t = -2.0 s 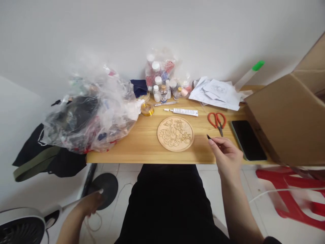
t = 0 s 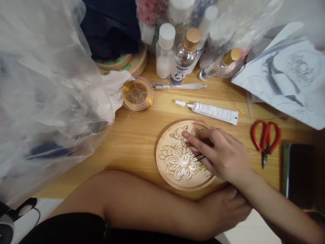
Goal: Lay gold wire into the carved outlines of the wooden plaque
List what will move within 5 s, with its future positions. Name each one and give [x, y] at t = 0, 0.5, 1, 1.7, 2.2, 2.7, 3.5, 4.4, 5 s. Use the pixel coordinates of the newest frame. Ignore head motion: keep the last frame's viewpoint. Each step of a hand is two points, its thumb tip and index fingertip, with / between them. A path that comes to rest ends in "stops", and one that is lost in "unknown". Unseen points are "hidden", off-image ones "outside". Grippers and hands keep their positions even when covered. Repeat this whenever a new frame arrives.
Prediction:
black metal tweezers: [200, 157] [204, 155] [200, 156] [201, 159] [202, 158] [236, 150] [319, 130] [288, 154] [271, 167]
round wooden plaque with floral design: [186, 155] [186, 155] [186, 155] [186, 155] [186, 155] [186, 155] [195, 162] [190, 177] [193, 187]
left hand: [243, 207]/[251, 201] [244, 207]/[252, 199] [244, 207]/[252, 200] [243, 207]/[252, 201] [243, 207]/[251, 200] [244, 209]/[249, 200] [232, 178]/[214, 167] [159, 171]/[152, 156] [151, 164]/[151, 165]
right hand: [193, 146]/[184, 133] [196, 145]/[188, 132] [196, 146]/[185, 135] [195, 147]/[186, 136] [196, 147]/[186, 136] [207, 143]/[197, 134] [279, 115]/[259, 108] unknown

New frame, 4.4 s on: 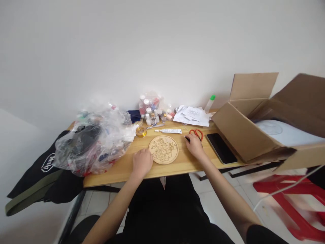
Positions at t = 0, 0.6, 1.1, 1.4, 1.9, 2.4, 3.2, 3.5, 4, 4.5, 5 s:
strand of thin gold wire: hidden hidden hidden [163, 158] hidden hidden [164, 137] stops
left hand: [153, 157]/[149, 151] [149, 153]/[150, 157] [155, 155]/[155, 149] [159, 160]/[164, 159] [151, 152]/[153, 151] [148, 149]/[150, 144] [153, 146]/[153, 142] [157, 134]/[160, 135] stops

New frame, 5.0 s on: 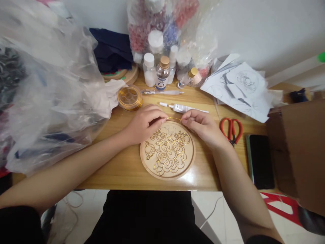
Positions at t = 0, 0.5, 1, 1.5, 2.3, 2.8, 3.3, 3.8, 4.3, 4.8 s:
strand of thin gold wire: [174, 119] [173, 120] [175, 119] [175, 120] [180, 130] [191, 127] [180, 145] [188, 161] [173, 158] [166, 160]
left hand: [166, 119]/[168, 121] [166, 119]/[170, 121] [166, 118]/[168, 121] [171, 122]/[171, 123] [176, 131]/[176, 132] [167, 137]/[166, 136] [170, 145]/[173, 147] [181, 162]/[185, 170] [171, 147]/[168, 154] [168, 160]/[164, 162]
right hand: [181, 121]/[182, 122] [179, 121]/[180, 123] [180, 120]/[181, 122] [179, 121]/[178, 122] [182, 132]/[183, 132] [224, 129]/[215, 129] [199, 153]/[195, 138] [202, 153]/[191, 162] [186, 167]/[181, 166] [180, 178]/[173, 176]

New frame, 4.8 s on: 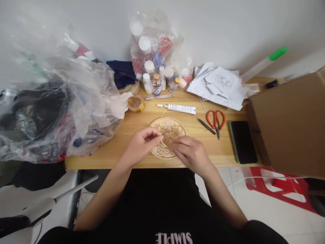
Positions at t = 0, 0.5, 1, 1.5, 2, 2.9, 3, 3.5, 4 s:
black metal tweezers: [206, 126] [204, 125] [202, 135] [181, 151] [182, 145] [177, 144] [177, 144] [174, 147] [172, 148]
strand of thin gold wire: [162, 138] [142, 141] [123, 141] [147, 141] [141, 151] [129, 147] [129, 147] [140, 161] [130, 166]
left hand: [164, 137]/[161, 140] [158, 144]/[151, 142] [157, 142]/[155, 138] [163, 141]/[162, 137] [175, 159]/[175, 154] [166, 147]/[164, 145] [167, 147]/[165, 145] [164, 147]/[165, 146] [166, 147]/[168, 146]
right hand: [172, 148]/[168, 149] [203, 127]/[203, 123] [200, 130]/[199, 129] [169, 153]/[169, 146] [173, 145]/[174, 139] [174, 148]/[177, 165] [174, 148]/[177, 165] [172, 150]/[172, 158] [173, 150]/[172, 154]

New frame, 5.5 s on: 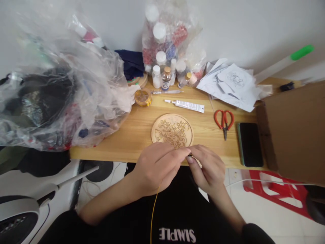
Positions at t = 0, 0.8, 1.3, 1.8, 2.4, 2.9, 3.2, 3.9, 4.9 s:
strand of thin gold wire: [156, 199] [159, 199] [160, 209] [162, 211] [161, 210] [160, 210] [160, 210] [162, 195] [155, 150]
left hand: [179, 158]/[192, 153] [184, 162]/[198, 157] [188, 168]/[200, 163] [191, 171]/[199, 160] [190, 171]/[198, 161] [188, 170]/[197, 161] [189, 171]/[200, 163] [188, 159]/[191, 157] [175, 144]/[170, 151]
right hand: [188, 157]/[181, 154] [191, 159]/[182, 153] [192, 162]/[186, 156] [194, 163]/[188, 158] [193, 163]/[186, 158] [194, 164]/[186, 160] [193, 165]/[186, 161] [191, 158]/[184, 154] [193, 141]/[187, 146]

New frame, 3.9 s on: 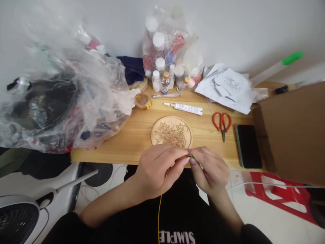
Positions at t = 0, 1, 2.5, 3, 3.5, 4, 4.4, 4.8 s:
black metal tweezers: [191, 157] hidden [199, 187] [217, 188] [211, 189] [201, 183] [188, 173] outside
strand of thin gold wire: [161, 195] [154, 151] [186, 154] [191, 159] [149, 165] [145, 151] [144, 156] [161, 210]
left hand: [186, 159]/[189, 157] [174, 145]/[169, 152] [190, 138]/[183, 147] [177, 144]/[185, 151] [173, 156]/[182, 161] [158, 145]/[163, 150] [153, 148]/[155, 153] [178, 207]/[173, 205]
right hand: [190, 158]/[182, 154] [192, 142]/[186, 148] [204, 192]/[196, 200] [217, 194]/[208, 202] [211, 195]/[204, 205] [191, 172]/[185, 186] [177, 173]/[176, 169] [181, 232]/outside

